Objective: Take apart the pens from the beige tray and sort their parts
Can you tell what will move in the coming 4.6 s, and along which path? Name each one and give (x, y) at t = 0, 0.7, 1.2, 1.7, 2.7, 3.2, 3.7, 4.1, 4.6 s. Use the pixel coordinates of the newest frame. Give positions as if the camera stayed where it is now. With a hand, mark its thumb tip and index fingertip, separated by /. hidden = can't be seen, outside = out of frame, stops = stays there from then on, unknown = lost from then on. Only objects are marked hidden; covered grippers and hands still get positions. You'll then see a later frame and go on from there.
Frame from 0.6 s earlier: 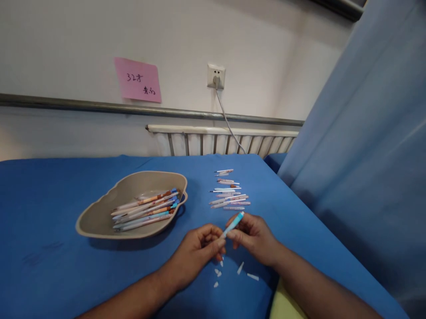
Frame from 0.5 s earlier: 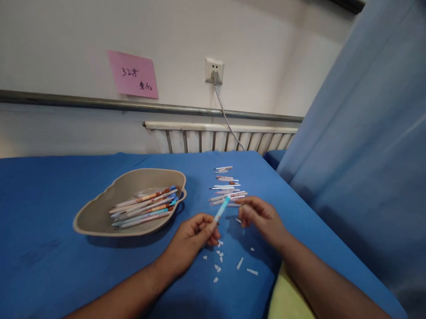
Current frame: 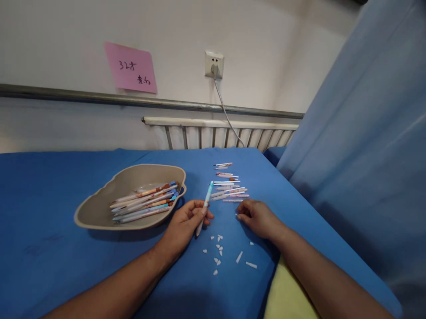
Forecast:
white pen with light blue top: (205, 207) (205, 201) (209, 205) (210, 205) (202, 200) (202, 202) (203, 203) (207, 204) (214, 216)
small white pen parts: (222, 254) (222, 254) (222, 254) (222, 254) (225, 234) (226, 228) stops
left hand: (209, 208)/(209, 209) (204, 206)/(205, 212) (206, 209)/(207, 216) (212, 213)/(208, 216) (204, 207)/(202, 210) (203, 210)/(201, 212) (202, 209)/(202, 213) (203, 209)/(205, 215) (214, 221)/(213, 224)
right hand: (239, 216)/(239, 215) (256, 218)/(251, 219) (239, 222)/(238, 224) (241, 219)/(241, 221) (215, 228)/(216, 224) (237, 260)/(233, 218) (237, 203)/(234, 203) (230, 199)/(230, 201) (223, 212)/(220, 206)

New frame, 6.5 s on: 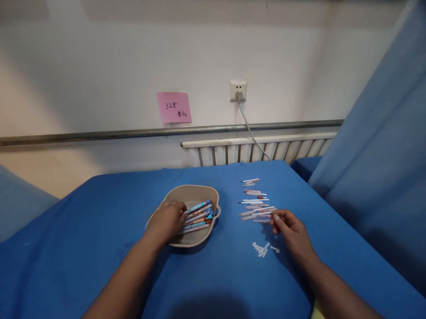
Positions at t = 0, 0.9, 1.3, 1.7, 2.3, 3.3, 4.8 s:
pink patterned pen barrel: (262, 221) (265, 218) (267, 224) (275, 226) stops
grey pen grip section: hidden hidden (249, 212) (251, 219) (251, 221) (250, 222) (248, 213)
white pen refill: hidden hidden hidden (268, 212) (262, 215) (262, 220) (263, 214)
left hand: (185, 213)/(186, 213) (253, 234)/(260, 231) (246, 221)/(250, 215) (243, 221)/(248, 220) (245, 223)/(247, 221) (250, 225)/(253, 222) (248, 216)/(251, 213)
right hand: (274, 216)/(272, 217) (268, 223)/(262, 216) (269, 227)/(268, 224) (274, 230)/(273, 227) (271, 212)/(267, 209) (275, 221)/(270, 220) (277, 221)/(268, 218)

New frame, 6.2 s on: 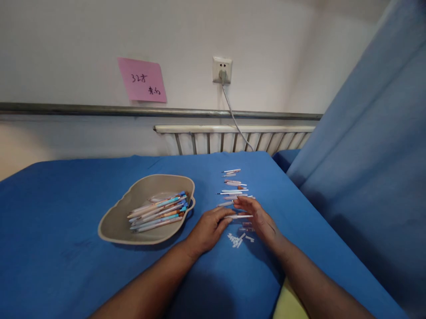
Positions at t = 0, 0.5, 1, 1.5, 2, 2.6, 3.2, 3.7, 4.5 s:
pink patterned pen barrel: (248, 229) (248, 229) (248, 229) (247, 224) (246, 213) (267, 200) (270, 193) (263, 195) (243, 212)
grey pen grip section: (228, 217) (230, 219) (226, 210) (218, 205) (219, 204) (222, 213) (221, 210) (222, 212) (225, 216)
white pen refill: (242, 216) (241, 213) (233, 202) (225, 196) (224, 197) (234, 207) (232, 205) (235, 207) (236, 215)
left hand: (233, 219)/(240, 216) (236, 221)/(242, 221) (231, 211)/(231, 207) (223, 206)/(224, 201) (224, 206)/(224, 201) (229, 215)/(230, 210) (227, 212)/(229, 208) (229, 214)/(231, 211) (230, 220)/(237, 217)
right hand: (253, 209)/(239, 199) (264, 198)/(249, 193) (258, 231)/(254, 229) (252, 227)/(251, 227) (248, 221)/(248, 222) (260, 199)/(259, 202) (260, 197)/(258, 199) (260, 198)/(259, 200) (244, 216)/(244, 217)

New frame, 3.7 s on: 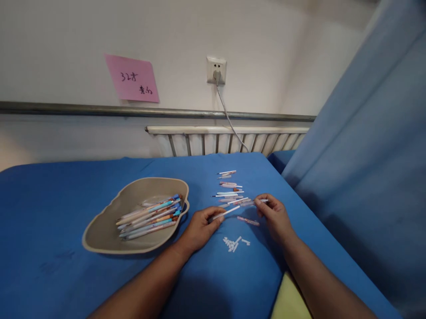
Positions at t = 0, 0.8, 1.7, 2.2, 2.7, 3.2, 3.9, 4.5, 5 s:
pink patterned pen barrel: (259, 201) (244, 217) (241, 221) (239, 224) (239, 226) (245, 217) (243, 213) (243, 213) (246, 216)
grey pen grip section: (217, 216) (221, 221) (221, 223) (222, 224) (224, 225) (229, 224) (230, 226) (231, 228) (231, 230)
white pen refill: (230, 211) (232, 219) (231, 221) hidden hidden hidden hidden hidden hidden
left hand: (224, 218)/(227, 215) (226, 224)/(232, 221) (228, 226)/(233, 225) (229, 228)/(235, 226) (229, 229)/(236, 227) (233, 229)/(236, 228) (235, 229)/(234, 238) (237, 230)/(235, 240) (240, 236)/(234, 236)
right hand: (256, 201)/(255, 203) (240, 220)/(240, 220) (238, 226)/(238, 222) (238, 229)/(240, 229) (236, 230)/(244, 235) (236, 220)/(241, 222) (236, 226)/(234, 218) (236, 225)/(235, 223) (236, 224)/(242, 224)

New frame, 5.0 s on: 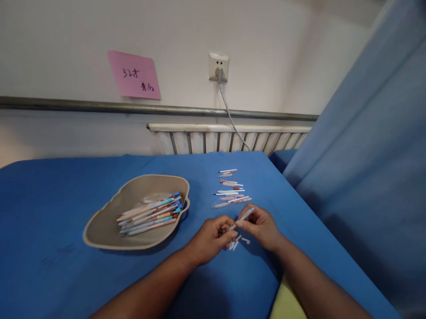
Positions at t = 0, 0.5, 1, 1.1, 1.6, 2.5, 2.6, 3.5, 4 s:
grey pen grip section: (231, 229) (229, 240) (228, 239) (228, 236) (230, 243) (233, 232) (232, 232) (229, 242) (228, 248)
left hand: (240, 235)/(234, 234) (238, 230)/(242, 241) (236, 225)/(238, 236) (235, 224)/(238, 237) (237, 231)/(237, 235) (240, 235)/(236, 231) (240, 234)/(237, 232) (237, 226)/(237, 234) (240, 232)/(238, 239)
right hand: (237, 223)/(242, 222) (238, 222)/(240, 223) (239, 222)/(236, 221) (238, 223)/(237, 224) (238, 227)/(238, 229) (241, 217)/(239, 222) (255, 204)/(240, 214) (253, 201)/(242, 210) (248, 210)/(249, 217)

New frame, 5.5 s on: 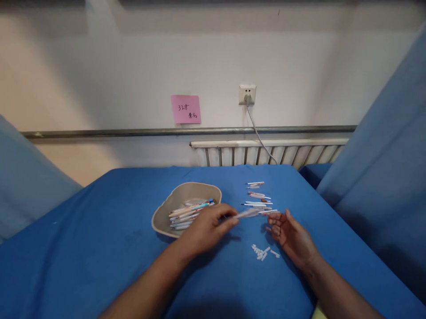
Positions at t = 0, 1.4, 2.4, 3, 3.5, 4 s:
left hand: (238, 220)/(240, 220) (250, 217)/(252, 209) (249, 218)/(251, 217) stops
right hand: (285, 210)/(273, 216) (283, 213)/(279, 207) (273, 217)/(274, 215) (274, 219)/(277, 220) stops

